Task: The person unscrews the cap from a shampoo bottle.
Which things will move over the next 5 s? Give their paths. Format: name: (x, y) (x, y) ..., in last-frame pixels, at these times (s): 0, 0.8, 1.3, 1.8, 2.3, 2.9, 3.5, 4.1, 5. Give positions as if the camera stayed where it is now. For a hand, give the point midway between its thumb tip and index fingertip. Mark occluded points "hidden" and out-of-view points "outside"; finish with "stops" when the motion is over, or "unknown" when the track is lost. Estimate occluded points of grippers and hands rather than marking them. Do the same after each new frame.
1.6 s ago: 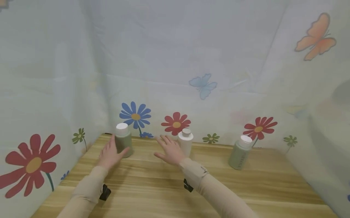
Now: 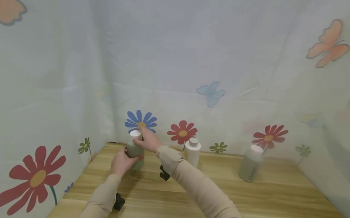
wide green shampoo bottle: (135, 152) (154, 172) (175, 186) (178, 192) (177, 195) (177, 195) (178, 199) stops
white bottle cap: (136, 136) (163, 155) (186, 174) (193, 184) (192, 190) (193, 187) (193, 194) (193, 190) (195, 190)
left hand: (135, 150) (153, 171) (169, 188) (171, 194) (171, 195) (171, 195) (171, 198) stops
right hand: (134, 133) (158, 156) (180, 176) (185, 182) (185, 187) (185, 186) (187, 190) (187, 187) (187, 186)

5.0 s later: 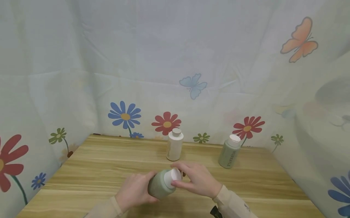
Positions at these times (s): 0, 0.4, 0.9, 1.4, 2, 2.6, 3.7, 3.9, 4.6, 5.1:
right hand: (167, 173) (169, 176) (168, 174) (170, 180) (168, 174) (168, 184) (167, 181) (167, 175) (169, 182) (166, 175)

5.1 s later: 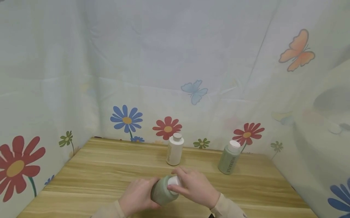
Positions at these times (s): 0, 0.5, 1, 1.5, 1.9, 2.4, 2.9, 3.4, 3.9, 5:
wide green shampoo bottle: (163, 191) (162, 188) (147, 180) (125, 180) (107, 185) (93, 191) (91, 192) stops
white bottle cap: (175, 183) (179, 177) (162, 171) (146, 182) (127, 196) (119, 204) (119, 202) (116, 199) stops
left hand: (159, 192) (157, 190) (143, 182) (125, 178) (107, 181) (95, 186) (90, 181) (120, 150) (158, 148) (172, 149)
right hand: (167, 178) (170, 176) (161, 170) (143, 182) (126, 195) (117, 202) (116, 198) (151, 170) (177, 143) (172, 135)

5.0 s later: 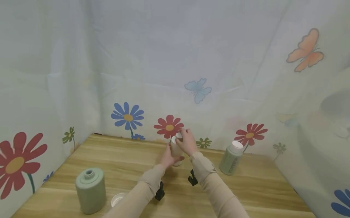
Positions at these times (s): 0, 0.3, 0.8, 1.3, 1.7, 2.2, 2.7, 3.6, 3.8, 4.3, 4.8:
white shampoo bottle: (177, 150) (177, 150) (181, 150) (183, 162) (176, 178) (169, 197) (169, 201) stops
small grey bottle cap: (179, 136) (180, 137) (184, 135) (190, 145) (186, 161) (183, 180) (184, 186) (186, 186) (185, 188) (184, 193) (184, 188)
left hand: (174, 148) (175, 149) (177, 147) (181, 158) (176, 175) (168, 194) (169, 198) stops
right hand: (174, 134) (175, 136) (177, 135) (183, 146) (179, 161) (175, 181) (176, 186) (178, 185) (177, 188) (177, 193) (176, 186)

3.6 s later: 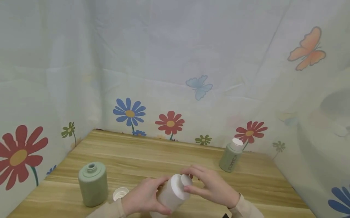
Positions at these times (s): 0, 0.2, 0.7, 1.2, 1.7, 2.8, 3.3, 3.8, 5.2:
small grey bottle cap: (186, 181) (185, 183) (184, 188) (184, 183) (184, 187) (183, 189) (184, 188) (184, 191) (185, 193)
right hand: (178, 180) (177, 183) (177, 187) (176, 181) (177, 186) (177, 188) (177, 186) (178, 191) (178, 193)

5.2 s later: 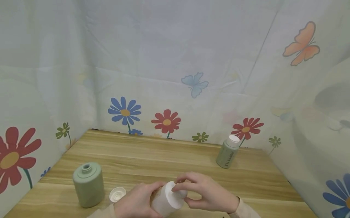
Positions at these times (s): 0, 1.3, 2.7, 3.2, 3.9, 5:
white shampoo bottle: (167, 200) (168, 201) (161, 189) stops
small grey bottle cap: (182, 191) (182, 191) (185, 195) (182, 201) (181, 203) hidden
left hand: (166, 199) (166, 201) (161, 184) (159, 185) (159, 183) (217, 171)
right hand: (175, 192) (178, 194) (179, 191) (177, 195) (176, 202) (224, 164)

